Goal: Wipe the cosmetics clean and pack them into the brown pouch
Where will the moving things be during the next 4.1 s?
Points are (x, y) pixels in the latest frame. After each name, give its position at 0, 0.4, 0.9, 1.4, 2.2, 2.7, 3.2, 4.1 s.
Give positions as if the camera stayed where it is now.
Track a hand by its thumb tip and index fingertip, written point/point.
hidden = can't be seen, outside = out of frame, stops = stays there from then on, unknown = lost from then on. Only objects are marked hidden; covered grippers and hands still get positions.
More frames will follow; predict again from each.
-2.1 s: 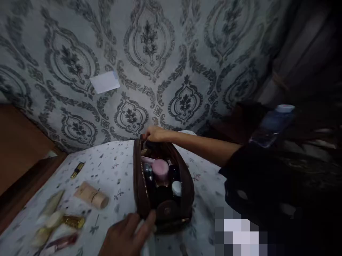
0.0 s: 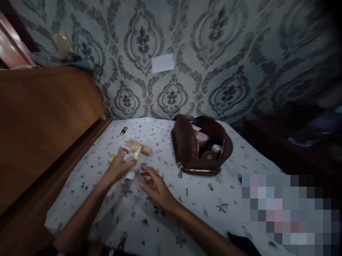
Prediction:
cream tube with white cap: (133, 161) (136, 190) (133, 184) (138, 190) (130, 180) (134, 189) (132, 191) (126, 200)
white cleaning wipe: (127, 156) (127, 182) (146, 216) (129, 193) (146, 196) (125, 185) (120, 186) (111, 211)
left hand: (133, 159)/(127, 153) (128, 186)/(126, 178) (139, 212)/(150, 188) (120, 200)/(133, 177) (136, 193)/(151, 180) (120, 187)/(130, 173) (111, 194)/(123, 172) (96, 218)/(114, 195)
right hand: (139, 184)/(138, 166) (139, 201)/(138, 181) (153, 195)/(148, 194) (145, 198)/(145, 191) (148, 193)/(150, 191) (144, 195)/(146, 190) (143, 194)/(144, 184) (140, 200)/(141, 187)

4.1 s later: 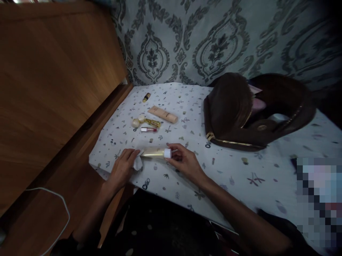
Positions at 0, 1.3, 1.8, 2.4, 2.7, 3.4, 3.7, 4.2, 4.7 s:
cream tube with white cap: (156, 154) (163, 153) (156, 153) (179, 152) (179, 166) (182, 151) (173, 145) hidden hidden
white cleaning wipe: (138, 162) (161, 162) (136, 162) (184, 184) (174, 153) (178, 167) (169, 155) (168, 159) (174, 149)
left hand: (127, 165)/(140, 151) (152, 159)/(164, 150) (133, 162)/(140, 160) (178, 175)/(187, 164) (164, 153)/(174, 139) (175, 166)/(177, 147) (167, 157)/(171, 148) (173, 143)/(167, 149) (167, 136)/(170, 134)
right hand: (166, 159)/(166, 148) (163, 161)/(167, 150) (165, 158)/(166, 145) (180, 142)/(172, 143) (175, 142)/(169, 144) (187, 138)/(179, 141) (178, 144)/(168, 142) (170, 157)/(166, 143) (174, 153)/(174, 135)

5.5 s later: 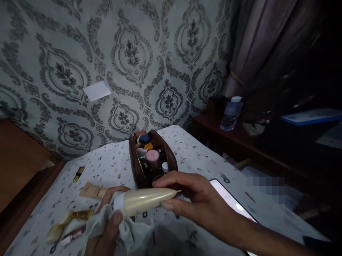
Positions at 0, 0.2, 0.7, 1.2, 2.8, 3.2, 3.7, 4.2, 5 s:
cream tube with white cap: (147, 201) (166, 158) (144, 129) (143, 134) hidden hidden hidden hidden hidden
white cleaning wipe: (122, 229) (128, 203) (139, 195) (139, 198) (146, 202) (148, 202) (149, 204) (151, 201) (149, 210)
left hand: (120, 202)/(123, 193) (134, 185)/(133, 172) (142, 180)/(143, 183) (142, 180)/(146, 189) (148, 190)/(151, 187) (146, 191)/(150, 185) (151, 192)/(151, 187) (149, 189)/(154, 183) (150, 202)/(152, 188)
right hand: (160, 203)/(154, 192) (177, 149)/(173, 150) (143, 124)/(145, 127) (142, 131)/(142, 131) (140, 141)/(138, 143) (140, 149)/(139, 145) (140, 144)/(139, 146) (140, 143)/(139, 142) (142, 149)/(135, 144)

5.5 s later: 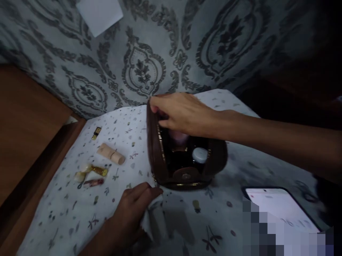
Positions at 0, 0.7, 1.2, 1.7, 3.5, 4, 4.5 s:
white cleaning wipe: (154, 218) (93, 184) (93, 181) (91, 184) (98, 145) (92, 146) hidden
small dark bottle with gold cap: (96, 133) (96, 133) (96, 133) (96, 133) (106, 141) (106, 142) (100, 144)
peach cosmetic tube: (111, 154) (111, 154) (111, 154) (107, 155) (107, 159) stops
left hand: (158, 215)/(161, 194) (88, 191)/(95, 172) (86, 188)/(99, 173) (91, 186)/(97, 173) (102, 145)/(103, 141) (95, 147)/(96, 142) unknown
right hand: (160, 120)/(154, 113) (141, 123)/(153, 114) (110, 185)/(106, 177) (109, 168)/(112, 159) (112, 172)/(113, 163) (114, 170)/(114, 163) (112, 169)/(112, 162)

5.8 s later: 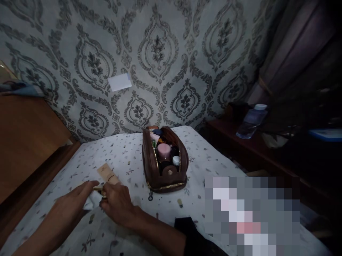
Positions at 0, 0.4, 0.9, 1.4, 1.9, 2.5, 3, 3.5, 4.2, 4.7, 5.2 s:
white cleaning wipe: (89, 202) (90, 207) (106, 203) (116, 196) (125, 209) (107, 230) (134, 222) (141, 219) stops
small dark bottle with gold cap: (99, 190) (100, 213) (112, 217) (120, 211) (132, 202) (121, 206) (181, 193) (172, 145) hidden hidden (166, 146)
left hand: (81, 209)/(99, 187) (91, 208)/(99, 192) (108, 201)/(116, 190) (122, 183)/(128, 181) (130, 204)/(135, 191) (117, 218)/(122, 196) (148, 202)/(147, 193) (151, 206)/(145, 201) (151, 208)/(149, 204) (152, 208)/(150, 206) (151, 205)/(149, 206)
right hand: (101, 202)/(101, 196) (95, 223)/(99, 220) (100, 235)/(113, 227) (115, 220)/(120, 217) (126, 212)/(126, 203) (118, 215)/(117, 204) (175, 203)/(167, 194) (173, 151)/(176, 147) (163, 152)/(158, 152) (162, 152)/(158, 153) (165, 150)/(164, 146)

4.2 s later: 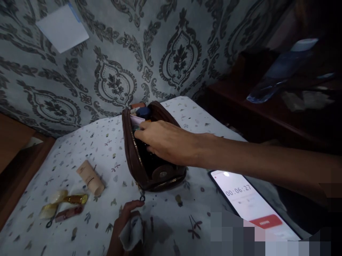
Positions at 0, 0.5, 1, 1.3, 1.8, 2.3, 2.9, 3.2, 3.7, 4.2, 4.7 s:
white cleaning wipe: (131, 233) (132, 232) (132, 233) (134, 232) (134, 230) (135, 231) (136, 231) (137, 231) (140, 231) (140, 233) (136, 232)
small dark bottle with gold cap: hidden hidden (151, 136) (157, 98) (142, 95) (143, 128) (141, 136) (138, 143) hidden hidden hidden
left hand: (142, 215)/(141, 205) (142, 216)/(142, 206) (141, 213)/(141, 207) (140, 214)/(142, 207) (142, 214)/(143, 208) (143, 217)/(143, 210) (143, 223)/(146, 212) (142, 231)/(147, 212) (146, 225)/(148, 212) (144, 232)/(148, 212) (145, 215)/(143, 210)
right hand: (149, 143)/(142, 144) (149, 143)/(142, 145) (149, 142)/(147, 137) (165, 104)/(165, 99) (151, 102)/(142, 100) (135, 145)/(133, 134) (142, 152)/(143, 146) (144, 157)/(143, 152) (142, 158)/(140, 152) (145, 156)/(140, 150) (164, 136)/(174, 141)

